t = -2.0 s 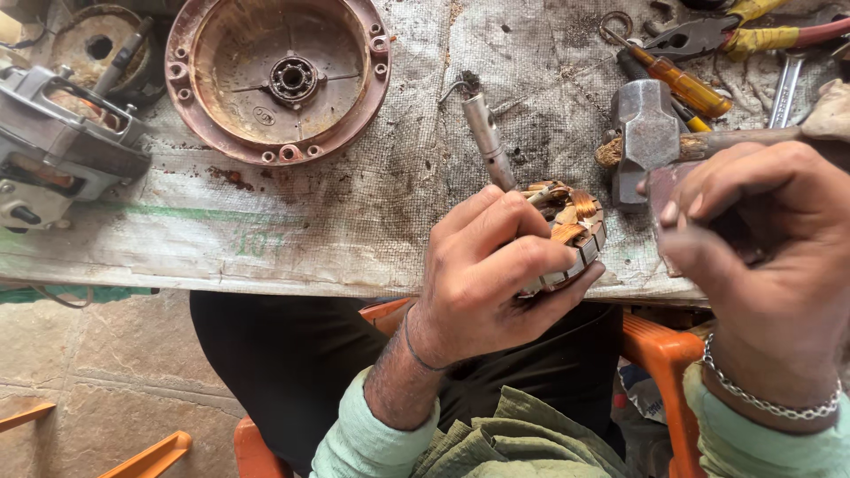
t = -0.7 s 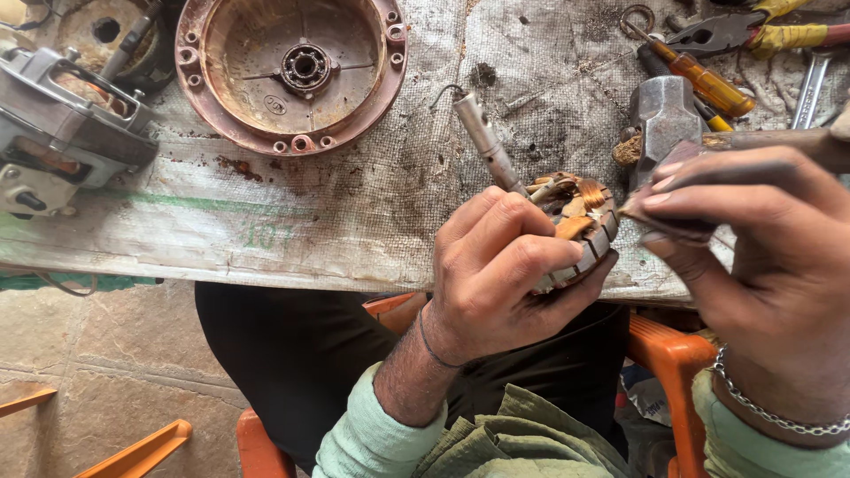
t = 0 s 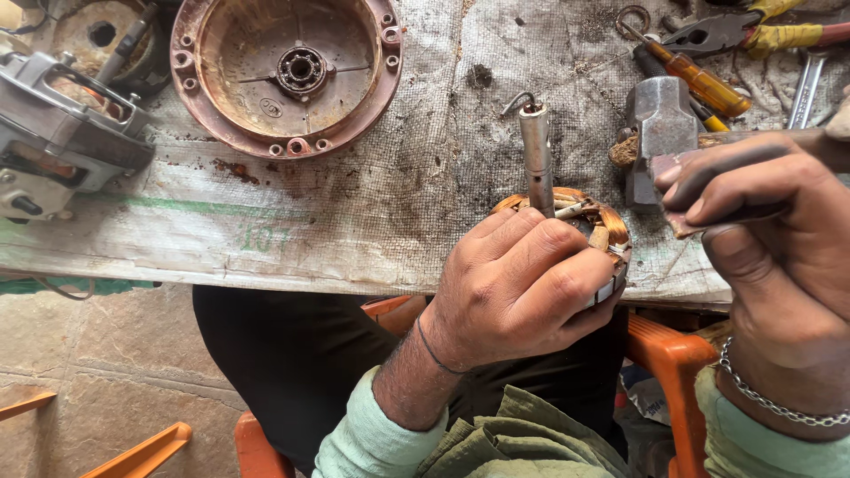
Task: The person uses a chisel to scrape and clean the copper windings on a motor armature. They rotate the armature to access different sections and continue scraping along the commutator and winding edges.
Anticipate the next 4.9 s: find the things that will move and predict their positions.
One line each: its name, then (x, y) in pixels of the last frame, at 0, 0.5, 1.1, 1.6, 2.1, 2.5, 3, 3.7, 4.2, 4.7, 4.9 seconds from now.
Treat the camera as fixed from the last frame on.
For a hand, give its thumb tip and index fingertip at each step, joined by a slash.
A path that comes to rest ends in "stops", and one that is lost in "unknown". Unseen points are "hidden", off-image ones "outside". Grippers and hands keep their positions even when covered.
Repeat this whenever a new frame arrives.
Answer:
folded dark red sandpaper: (688, 194) (675, 214) (660, 202) (653, 195) (647, 192) (648, 195) (644, 196) (656, 190) stops
left hand: (611, 290)/(602, 264) (616, 286)/(595, 253) (610, 274)/(578, 238) (607, 272)/(595, 232) (605, 273)/(596, 238) (596, 278)/(586, 247) (593, 277)/(584, 250) (599, 282)/(587, 252) (594, 282)/(580, 258) (601, 282)/(588, 252) (600, 283)/(589, 258)
right hand: (710, 212)/(713, 210) (654, 241)/(667, 231) (630, 227)/(645, 217) (628, 220)/(641, 209) (632, 225)/(639, 215) (625, 239)/(636, 225) (678, 254)/(667, 243) (652, 225)/(635, 204) (652, 217)/(638, 198) (644, 227)/(634, 207) (644, 233)/(633, 212)

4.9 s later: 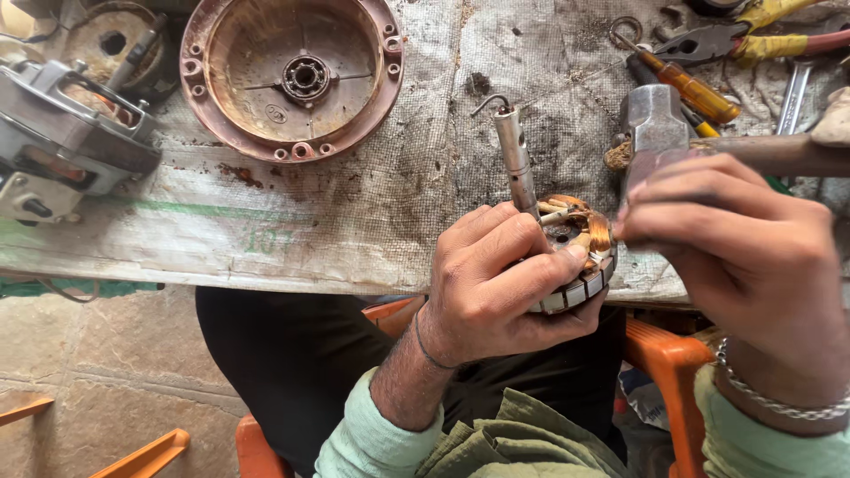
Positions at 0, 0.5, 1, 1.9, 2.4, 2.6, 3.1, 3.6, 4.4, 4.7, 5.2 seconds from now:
copper-wound motor armature with shaft: (556, 246) (559, 244) (556, 245) (558, 243) (555, 231) (551, 219) (551, 212) (552, 213) (559, 204) (539, 221) (531, 207)
folded dark red sandpaper: (651, 194) (648, 189) (675, 175) (657, 182) (664, 183) (634, 207) (635, 195) (625, 205) (640, 188) (657, 203) (663, 158)
left hand: (596, 285)/(585, 259) (592, 287)/(582, 261) (595, 285)/(584, 259) (594, 288)/(580, 260) (601, 259)/(579, 215) (601, 248)/(570, 184) (575, 242)/(558, 179) (579, 232)/(553, 170) (593, 233)/(561, 169) (587, 236)/(536, 183) (578, 221)/(530, 160)
right hand: (639, 235)/(628, 216) (638, 222)/(630, 200) (666, 217)/(656, 200) (659, 213)/(632, 195) (633, 206)/(644, 190) (606, 219)/(611, 198) (589, 244)/(587, 224) (615, 219)/(599, 201) (610, 209)/(617, 187) (659, 205)/(659, 179) (672, 174)/(691, 124)

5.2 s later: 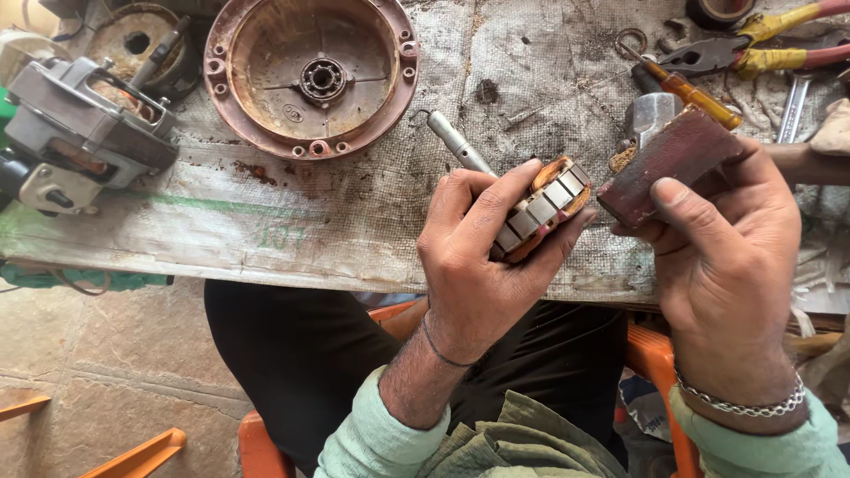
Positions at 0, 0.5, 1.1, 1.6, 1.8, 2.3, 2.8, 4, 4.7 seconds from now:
copper-wound motor armature with shaft: (537, 210) (537, 209) (539, 208) (563, 223) (569, 223) (559, 223) (551, 223) stops
folded dark red sandpaper: (667, 165) (666, 161) (662, 173) (716, 197) (697, 215) (649, 211) (610, 231) (595, 225) (593, 225)
left hand: (583, 225)/(537, 164) (585, 227)/(539, 163) (584, 226)/(538, 163) (604, 242)/(571, 179) (607, 244)/(580, 186) (604, 243)/(570, 188) (586, 244)/(565, 183) (584, 243)/(557, 189) (585, 250)/(566, 186)
right hand: (675, 181)/(694, 133) (648, 208)/(708, 111) (683, 178)/(708, 107) (681, 208)/(737, 203) (677, 206)/(737, 210) (632, 204)/(642, 195) (607, 236)/(610, 231) (633, 246)/(601, 241) (605, 252)/(580, 253)

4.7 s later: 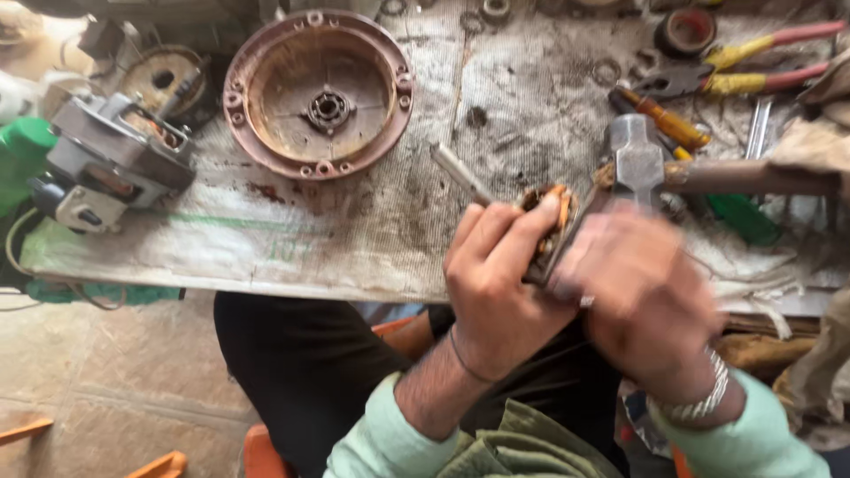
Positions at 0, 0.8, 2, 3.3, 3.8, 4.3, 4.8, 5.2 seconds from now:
right hand: (591, 261)/(568, 263) (608, 256)/(579, 258) (592, 263)/(564, 265) (589, 273)/(560, 271) (603, 250)/(578, 246) (575, 282)/(552, 277) (601, 252)/(577, 252) (599, 247)/(577, 244)

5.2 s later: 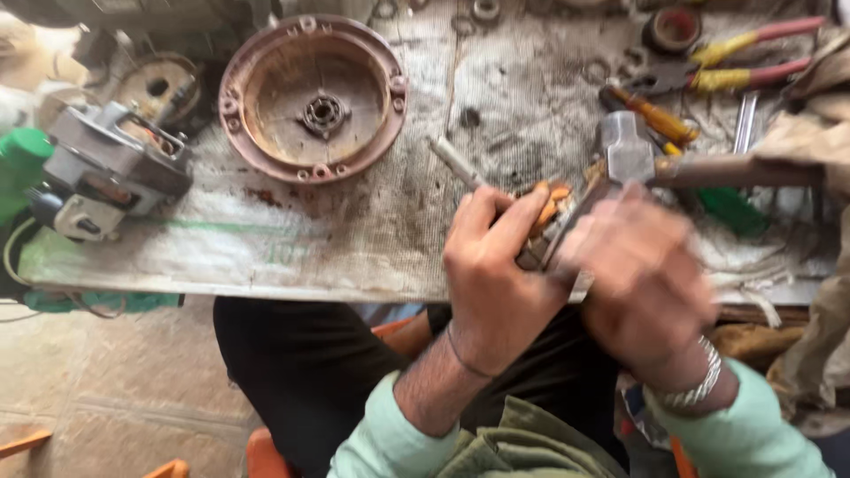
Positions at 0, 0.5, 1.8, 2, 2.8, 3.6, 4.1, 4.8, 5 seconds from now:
folded dark red sandpaper: (578, 219) (574, 220) (571, 238) (569, 241) (601, 197) (580, 212) (594, 208) (571, 222) (575, 219)
right hand: (593, 242)/(572, 240) (594, 240)/(570, 236) (594, 259)/(567, 251) (589, 264)/(556, 263) (609, 192)/(594, 182) (602, 250)/(568, 246) (609, 214)/(586, 209) (600, 244)/(574, 245) (611, 236)/(579, 227)

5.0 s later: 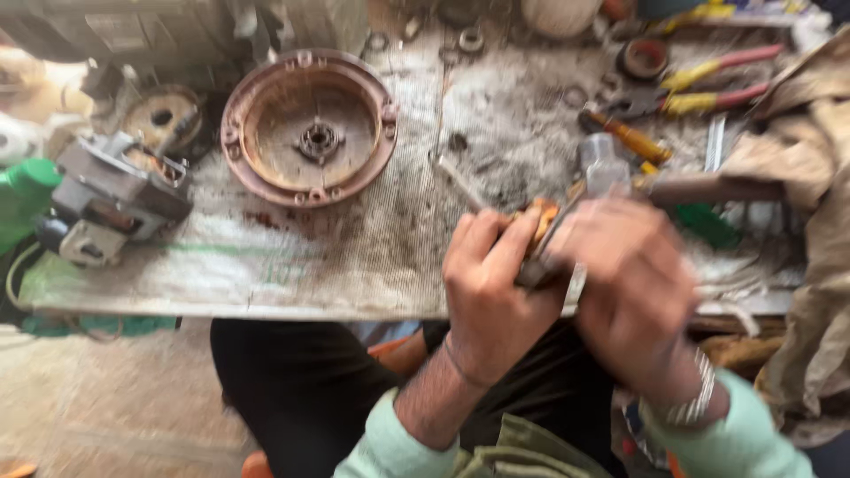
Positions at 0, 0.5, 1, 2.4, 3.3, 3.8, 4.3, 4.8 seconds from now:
folded dark red sandpaper: (560, 234) (576, 214) (572, 205) (557, 233) (583, 218) (564, 239) (554, 249) (574, 214)
left hand: (556, 257)/(537, 207) (563, 245)/(535, 201) (555, 256)/(525, 204) (558, 263)/(532, 210) (574, 243)/(542, 190) (557, 264)/(537, 206) (543, 260)/(529, 206) (552, 259)/(530, 208)
right hand: (596, 250)/(564, 242) (597, 214)/(580, 205) (583, 213)/(575, 201) (598, 250)/(565, 246) (606, 224)/(590, 215) (599, 246)/(568, 248) (587, 263)/(559, 260) (597, 231)/(573, 219)

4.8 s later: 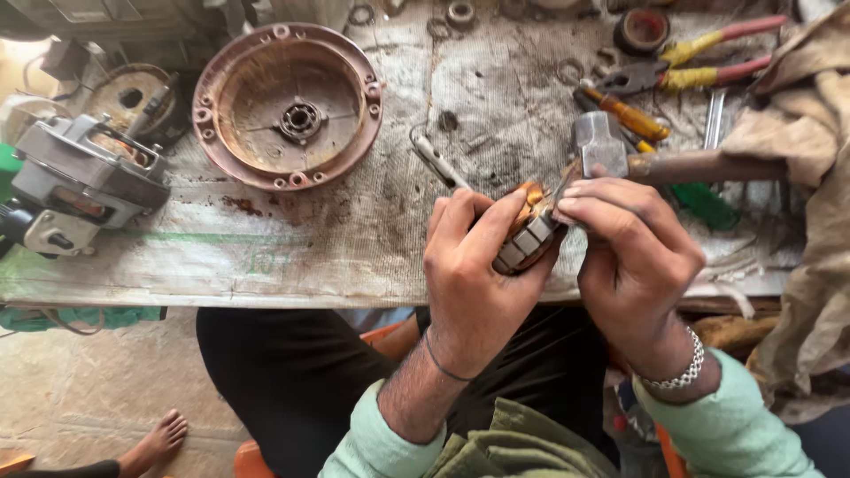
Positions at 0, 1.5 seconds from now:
folded dark red sandpaper: (568, 197) (607, 199)
right hand: (591, 214)/(567, 202) (613, 186)/(603, 180)

